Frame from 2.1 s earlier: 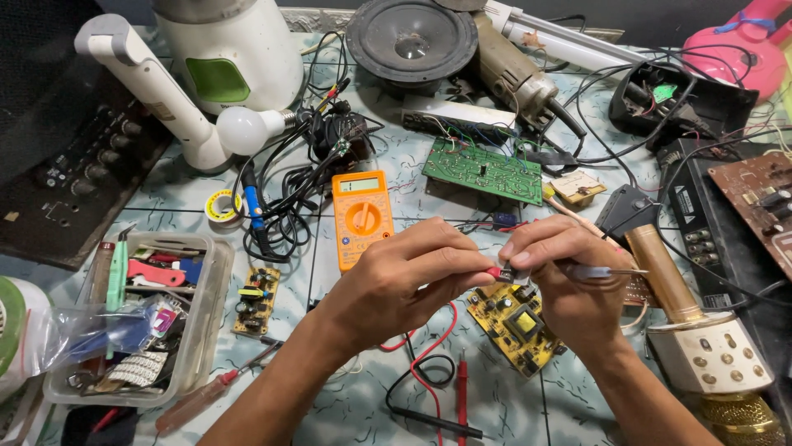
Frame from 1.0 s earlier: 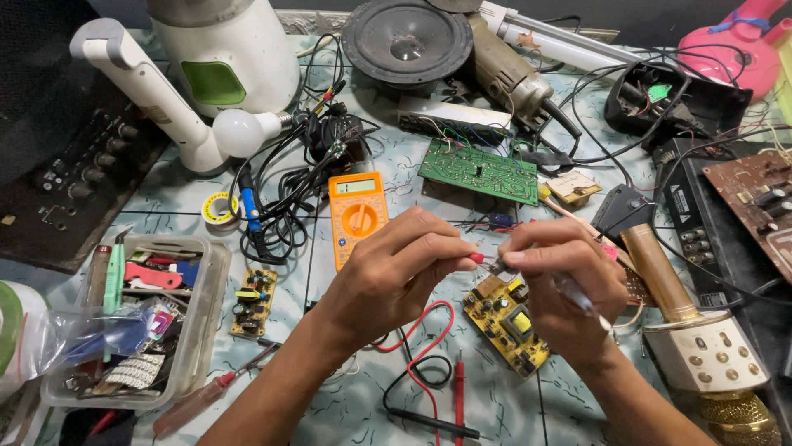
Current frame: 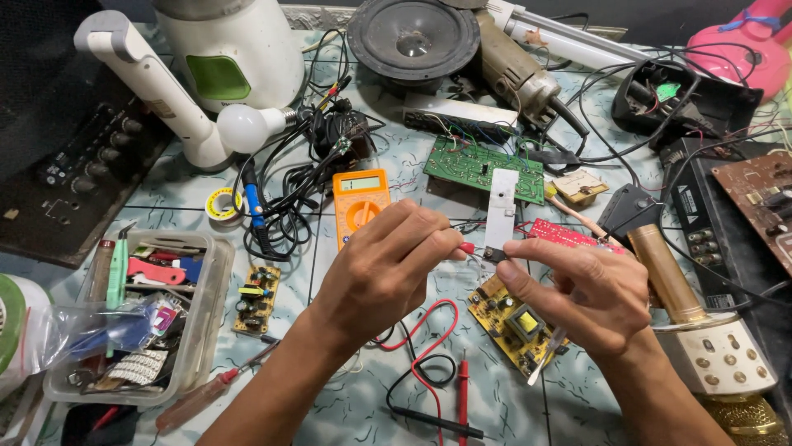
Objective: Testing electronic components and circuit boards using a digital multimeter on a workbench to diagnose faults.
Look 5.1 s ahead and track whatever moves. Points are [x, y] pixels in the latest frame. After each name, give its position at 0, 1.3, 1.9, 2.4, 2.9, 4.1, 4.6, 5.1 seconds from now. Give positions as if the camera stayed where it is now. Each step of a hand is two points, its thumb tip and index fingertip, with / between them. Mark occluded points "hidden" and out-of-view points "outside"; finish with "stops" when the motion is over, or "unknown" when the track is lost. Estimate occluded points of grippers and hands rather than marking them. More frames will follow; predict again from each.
small clear-handled screwdriver: [548, 352] [543, 357] [546, 361] [543, 362] [541, 363] [547, 351] [569, 320] [594, 259]
flat metal heatsink plate: [500, 213] [493, 215] [491, 219] [489, 221] [481, 224] [488, 215] [497, 242] [476, 263]
small black transistor: [494, 255] [487, 260] [486, 264] [483, 264] [479, 266] [488, 258] [494, 243] hidden
left hand: [440, 237]/[455, 247] [451, 242]/[453, 256] [449, 242]/[458, 251] [444, 245]/[456, 248] [449, 243]/[449, 254] [465, 255]/[476, 243] [471, 255]/[484, 233] [464, 251]/[485, 223]
right hand: [527, 267]/[505, 264] [541, 266]/[497, 269] [533, 274]/[496, 273] [521, 275]/[492, 273] [516, 279]/[488, 275] [520, 269]/[500, 264] [509, 252]/[518, 245] [509, 242]/[509, 221]

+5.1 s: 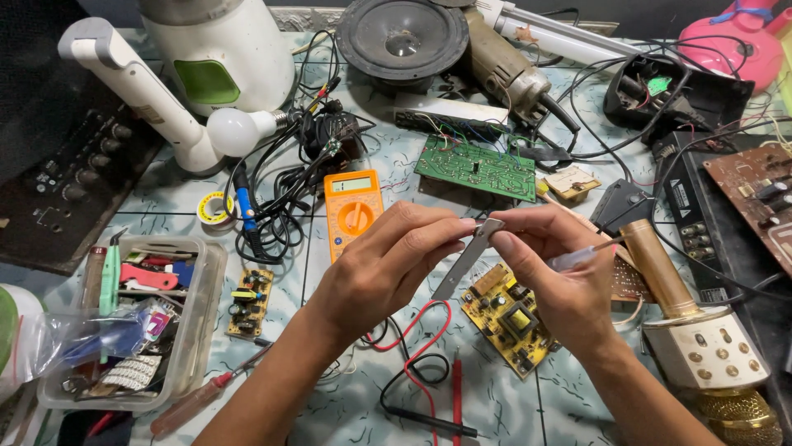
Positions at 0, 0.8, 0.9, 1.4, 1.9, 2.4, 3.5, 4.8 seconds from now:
red alligator clip test lead: hidden [434, 237] [428, 234] [427, 234] [433, 230] [427, 217] [414, 304] [414, 304]
small clear-handled screwdriver: [582, 255] [564, 239] [549, 231] [518, 238] [523, 236] [532, 229] [519, 239] [475, 245]
flat metal heatsink plate: [464, 261] [466, 267] [463, 258] [463, 257] [470, 254] [478, 245] [457, 247] [444, 260]
left hand: [450, 250]/[470, 222] [451, 243]/[450, 225] [445, 234]/[444, 219] [445, 233]/[441, 223] [446, 236]/[448, 218] [438, 225]/[440, 207] [442, 228]/[440, 210] [440, 237]/[443, 222]
right hand: [497, 240]/[498, 219] [495, 237]/[493, 201] [507, 238]/[512, 193] [484, 248]/[473, 268] [477, 250]/[482, 264] [487, 243]/[494, 254] [496, 249]/[495, 228] [486, 253]/[453, 292]

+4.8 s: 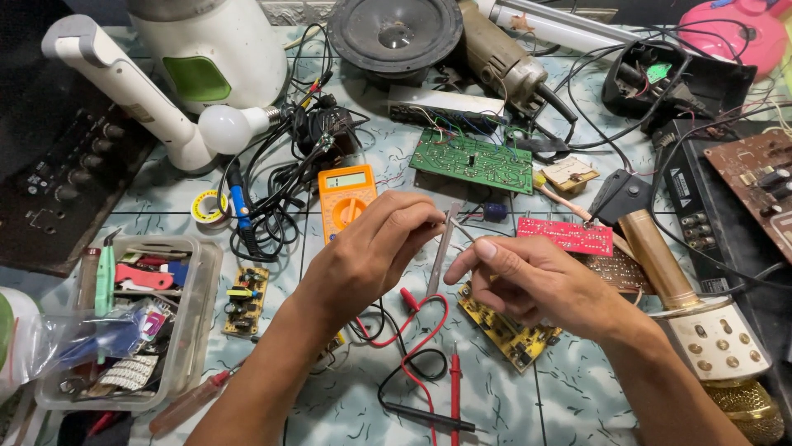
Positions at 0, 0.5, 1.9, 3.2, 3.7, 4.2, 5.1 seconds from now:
small clear-handled screwdriver: [471, 239] [458, 248] [454, 251] [447, 245] stops
flat metal heatsink plate: [439, 255] [421, 263] [421, 263] [414, 260] [414, 262] [417, 259] [423, 259]
left hand: [434, 231]/[438, 217] [413, 222]/[431, 223] [421, 228]/[433, 238] [403, 221]/[421, 227] [402, 217]/[426, 226] [418, 223]/[429, 223] [414, 217]/[434, 225]
right hand: [482, 247]/[450, 287] [469, 258]/[432, 302] [466, 265]/[430, 298] [453, 260]/[440, 299] [453, 259]/[435, 301] [454, 262]/[439, 299] [461, 263]/[470, 278]

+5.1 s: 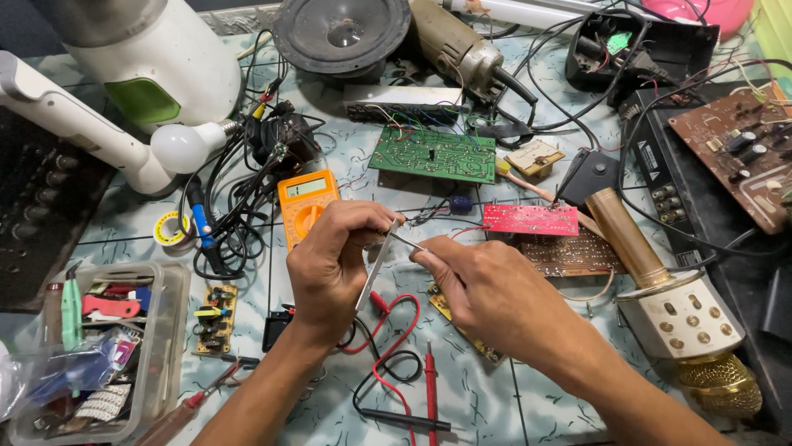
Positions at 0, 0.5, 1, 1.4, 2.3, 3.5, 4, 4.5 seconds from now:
small clear-handled screwdriver: [411, 244] [408, 242] [408, 242] [409, 244] [401, 245] [405, 237] [420, 233] [437, 256]
left hand: [364, 222]/[384, 229] [367, 224]/[382, 225] [362, 220]/[380, 224] [367, 225]/[390, 230] [356, 222]/[377, 232] [358, 222]/[366, 222] [361, 222]/[371, 219] [376, 226]/[379, 224]
right hand: [422, 262]/[435, 276] [424, 260]/[421, 243] [416, 259]/[421, 262] [419, 259]/[434, 282] [414, 264]/[414, 244] [411, 254]/[414, 238] [414, 251]/[413, 228] [405, 260]/[407, 254]

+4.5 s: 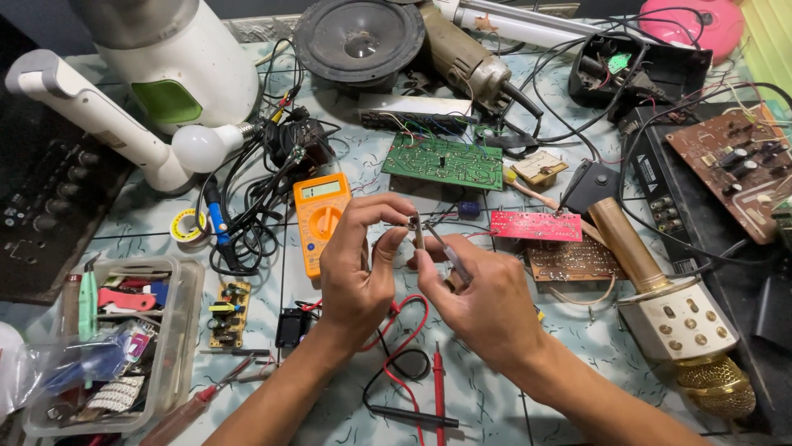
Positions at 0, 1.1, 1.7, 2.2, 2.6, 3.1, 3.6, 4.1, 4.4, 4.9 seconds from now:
red alligator clip test lead: [395, 306] [395, 306] [395, 306] [395, 306] [395, 306] [400, 297] [423, 234] [413, 218] [418, 222] [419, 223]
small clear-handled screwdriver: [450, 255] [429, 266] [463, 266] [467, 262] [470, 258] [472, 251] [500, 233] [481, 244] [472, 246] [490, 243]
flat metal heatsink plate: [420, 242] [413, 275] stops
small black transistor: [412, 224] hidden [417, 228] [418, 237] [429, 229] [430, 234] [440, 216] [427, 217] [432, 219] [433, 220]
left hand: [398, 223]/[400, 222] [383, 196]/[382, 184] [408, 220]/[410, 214] [414, 230]/[416, 225] [394, 276]/[398, 264] [396, 300]/[391, 296] [438, 241]/[431, 230] [426, 226]/[423, 211] [429, 232]/[426, 216] [426, 226]/[428, 219]
right hand: [420, 259]/[422, 253] [431, 272]/[426, 270] [422, 254]/[426, 226] [422, 247]/[419, 235] [429, 238]/[437, 239] [432, 236]/[439, 236] [447, 218]/[437, 196] [435, 225]/[426, 217] [438, 231]/[432, 225] [442, 221]/[435, 213]

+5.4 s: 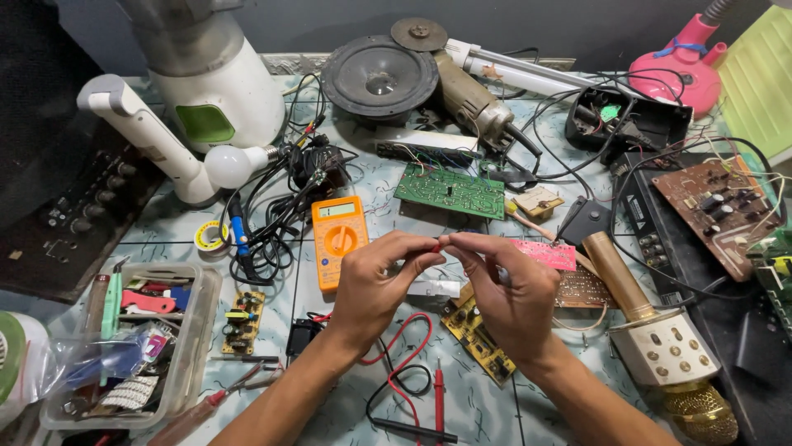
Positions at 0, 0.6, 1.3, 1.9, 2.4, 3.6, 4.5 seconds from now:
small clear-handled screwdriver: hidden hidden hidden hidden hidden [484, 270] [498, 261]
right hand: [453, 245]/[450, 238] [455, 243]/[443, 234] [427, 269]/[428, 223] [428, 266]/[434, 224] [430, 267]/[437, 225] [461, 244]/[438, 238] [455, 240]/[448, 224]

